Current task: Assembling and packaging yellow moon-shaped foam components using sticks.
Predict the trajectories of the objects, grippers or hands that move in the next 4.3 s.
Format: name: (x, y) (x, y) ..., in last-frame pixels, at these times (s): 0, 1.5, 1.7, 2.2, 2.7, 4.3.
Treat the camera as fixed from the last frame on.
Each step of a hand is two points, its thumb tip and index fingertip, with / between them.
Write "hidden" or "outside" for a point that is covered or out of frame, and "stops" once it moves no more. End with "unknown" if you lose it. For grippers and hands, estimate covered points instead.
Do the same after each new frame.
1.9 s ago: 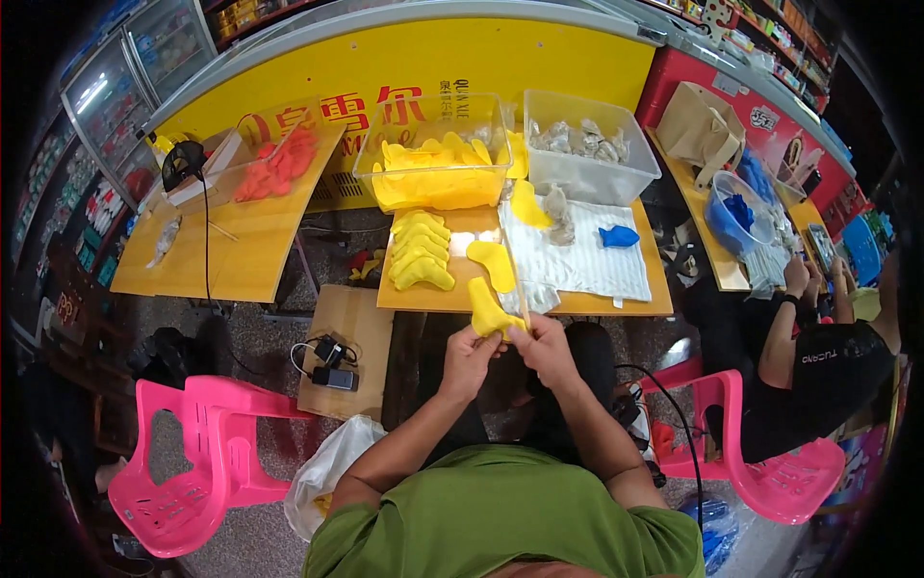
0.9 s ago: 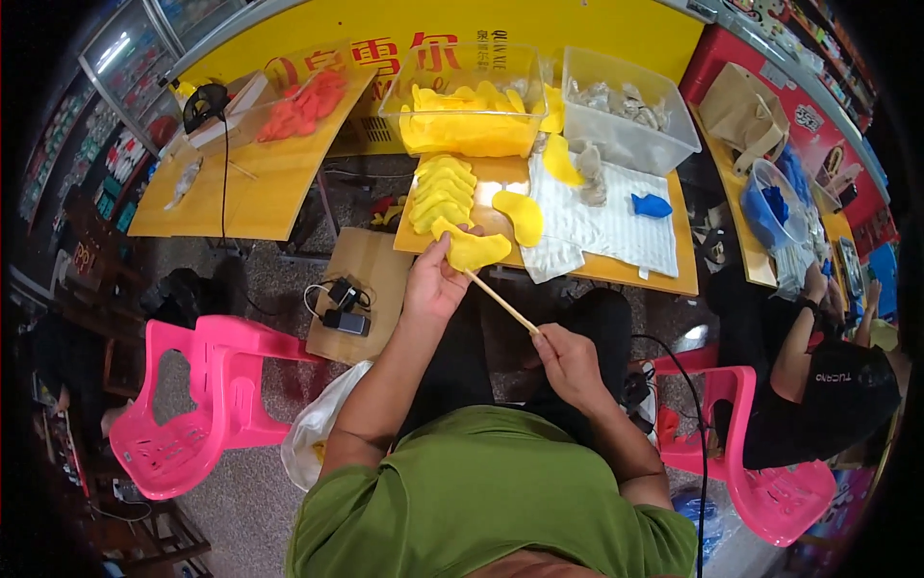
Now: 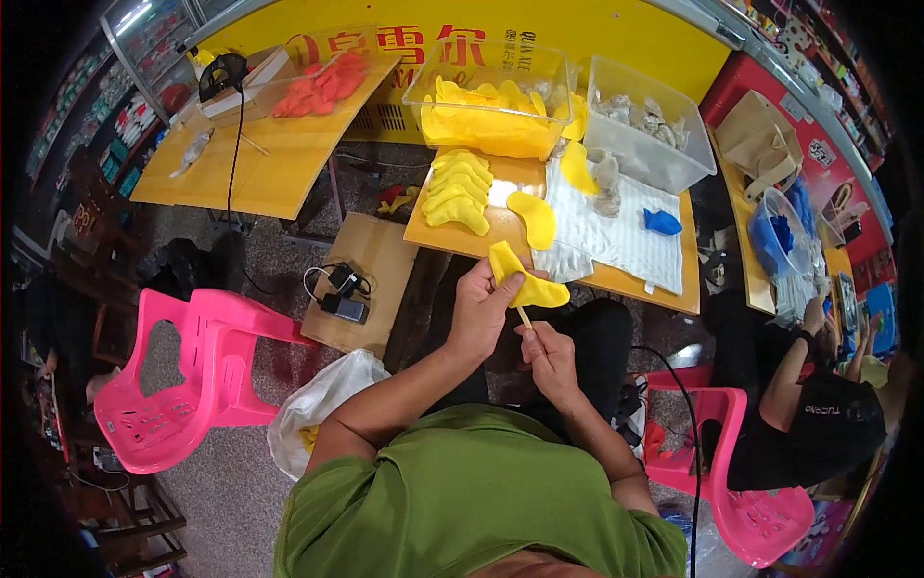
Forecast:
yellow moon-shaped fabric piece: (523, 286) (525, 305) (524, 306) (525, 299) (517, 304) (521, 307)
wooden stick: (524, 318) (528, 334) (533, 332) (533, 330) (525, 337) (529, 341)
left hand: (520, 274)/(526, 258) (515, 279)/(515, 293) (515, 286)/(513, 298) (509, 278)/(504, 289) (498, 282)/(499, 293) (487, 281)/(495, 273)
right hand: (527, 332)/(519, 334) (530, 344)/(522, 347) (535, 342)/(529, 344) (534, 340)/(525, 344) (527, 349)/(519, 358) (530, 348)/(524, 350)

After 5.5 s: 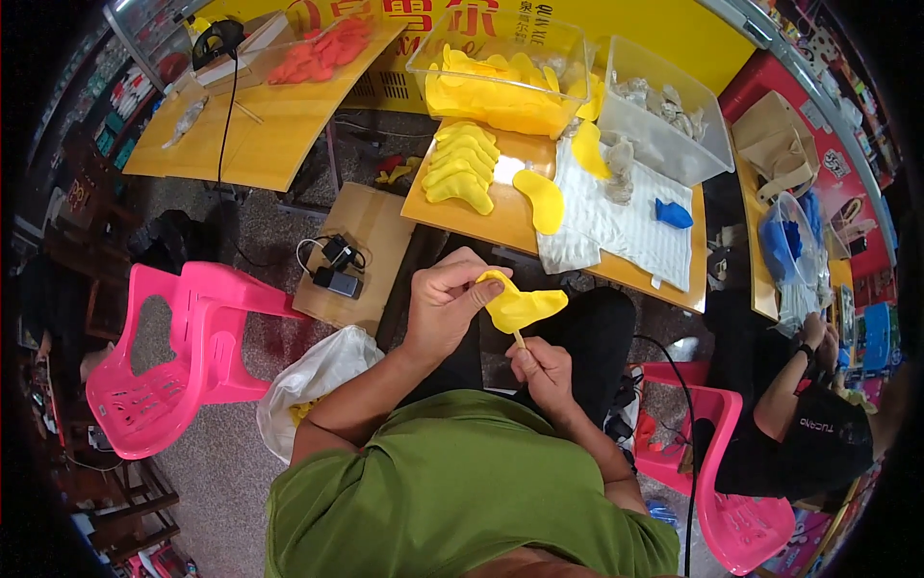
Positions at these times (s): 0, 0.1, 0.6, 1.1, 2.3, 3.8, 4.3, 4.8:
yellow moon-shaped fabric piece: (517, 306) (514, 309) (522, 268) (522, 279) (512, 293) (511, 301) (520, 310) (518, 315)
wooden stick: (518, 338) (523, 337) (532, 314) (526, 320) (530, 327) (526, 335) (526, 345) (523, 350)
left hand: (502, 283)/(506, 270) (499, 286)/(504, 276) (489, 273)/(496, 270) (528, 289)/(522, 253) (510, 271)/(519, 267) (515, 283)/(524, 270) (513, 288)/(525, 279) (538, 309)/(532, 303)

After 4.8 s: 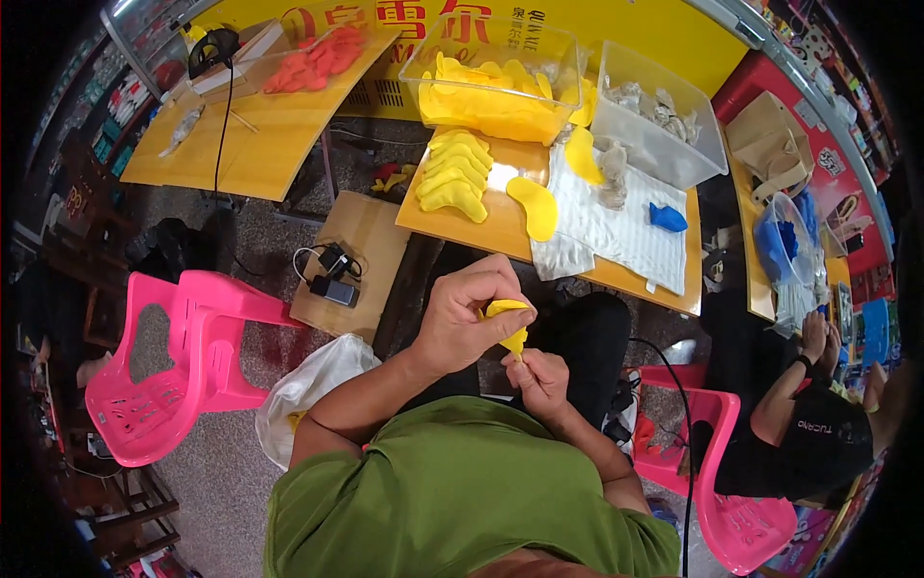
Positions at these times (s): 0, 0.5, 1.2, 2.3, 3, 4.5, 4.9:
yellow moon-shaped fabric piece: (511, 324) (515, 288) (515, 202) (538, 207) stops
wooden stick: (518, 357) (534, 327) (591, 209) (605, 220) stops
small clear bag of beige filling: (612, 195) (612, 195) (612, 195) (556, 280) (545, 313) (527, 347) (533, 333)
left hand: (531, 317)/(525, 312) (513, 289)/(516, 287) (513, 193)/(519, 184) (544, 255)/(549, 257) (524, 271)/(528, 276) (518, 320)/(535, 318) (520, 317)/(520, 315)
right hand: (512, 364)/(506, 363) (534, 340)/(526, 344) (621, 225)/(624, 210) (562, 288)/(564, 257) (565, 311)/(572, 313) (543, 342)/(542, 325) (545, 343)/(553, 316)

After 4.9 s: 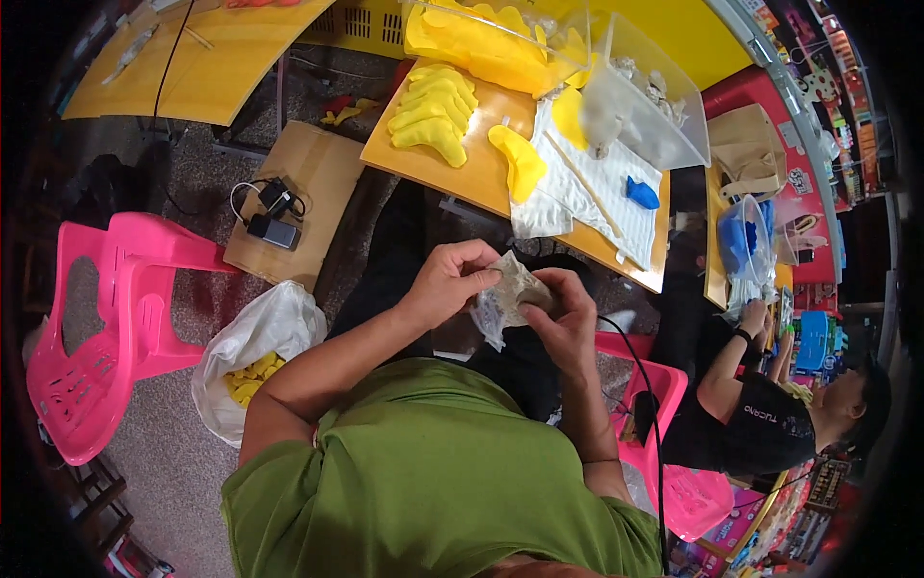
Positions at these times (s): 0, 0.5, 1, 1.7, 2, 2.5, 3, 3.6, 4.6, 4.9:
small clear bag of beige filling: (508, 295) (536, 302) (518, 306) (524, 287) (520, 287) (515, 304) (527, 303) (511, 290) (507, 285) (522, 271)
left hand: (497, 276)/(497, 274) (511, 279)/(516, 276) (523, 276)/(519, 278) (530, 282)/(532, 257) (531, 280)/(536, 252) (514, 290)/(531, 268) (516, 286)/(521, 264) (524, 288)/(536, 267) (501, 266)/(512, 249) (513, 288)/(526, 247)
right hand: (522, 307)/(533, 279) (555, 298)/(559, 287) (546, 310)/(543, 295) (554, 291)/(571, 271) (543, 310)/(554, 298) (535, 313)/(542, 305) (558, 287)/(554, 293) (524, 307)/(526, 278) (508, 299)/(503, 271) (523, 284)/(520, 275)

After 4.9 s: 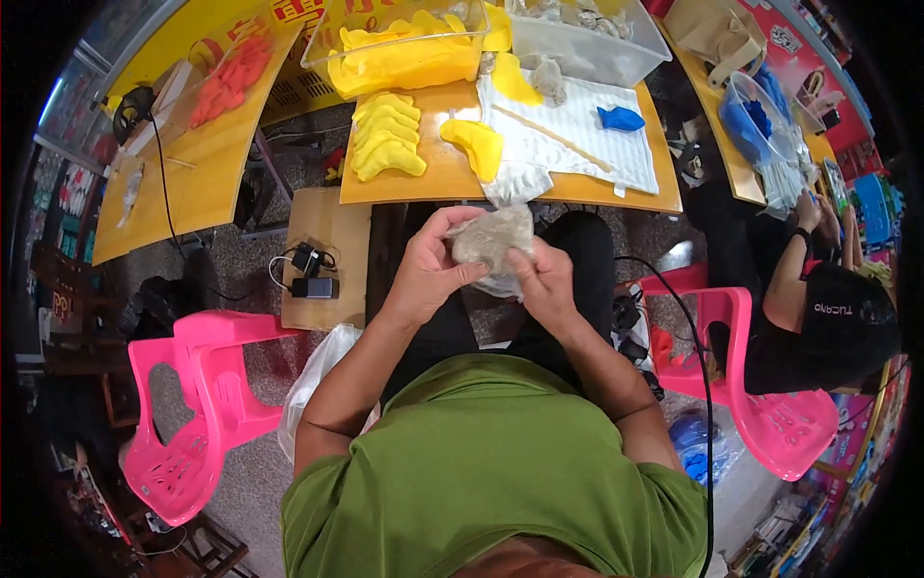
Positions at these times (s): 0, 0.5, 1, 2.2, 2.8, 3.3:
small clear bag of beige filling: (492, 244) (479, 270) (473, 297) (486, 292) (485, 274) (490, 277)
left hand: (485, 263)/(482, 222) (463, 254)/(474, 239) (470, 269)/(470, 260) (480, 277)/(489, 261) (480, 250)/(481, 249) (480, 240)/(480, 238)
right hand: (504, 256)/(500, 249) (499, 276)/(508, 272) (484, 281)/(490, 285) (525, 262)/(530, 260) (504, 291)/(490, 267) (496, 295)/(501, 280)

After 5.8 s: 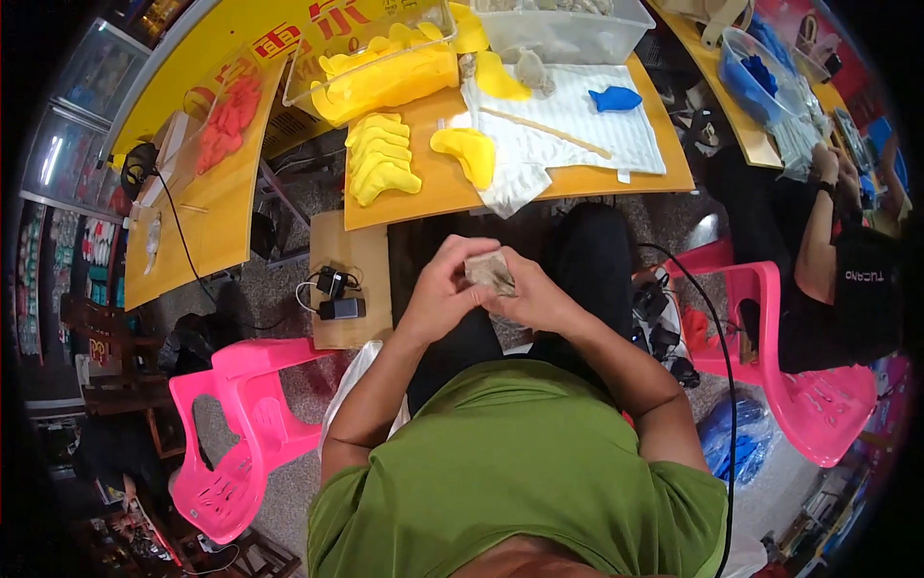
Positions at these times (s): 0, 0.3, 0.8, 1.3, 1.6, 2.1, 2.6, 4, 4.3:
yellow moon-shaped fabric piece: (468, 150) (468, 150) (471, 151) (472, 168) (492, 181) (516, 202) (568, 218) (542, 237) (536, 242)
small clear bag of beige filling: (489, 272) (492, 276) (528, 221) (523, 208) (500, 214) (516, 239) (562, 246) (559, 285) (558, 285)
left hand: (492, 286)/(493, 254) (496, 263)/(484, 271) (495, 140)/(462, 157) (465, 173)/(458, 173) (476, 190)/(475, 183) (495, 222)/(497, 213) (545, 237)/(540, 228) (543, 264)/(544, 253) (541, 270)/(541, 259)
right hand: (482, 302)/(483, 274) (489, 299)/(493, 278) (529, 221)/(524, 226) (527, 209)/(522, 210) (502, 213)/(505, 213) (520, 238)/(525, 243) (567, 245)/(561, 247) (559, 270)/(552, 264) (556, 262)/(552, 265)

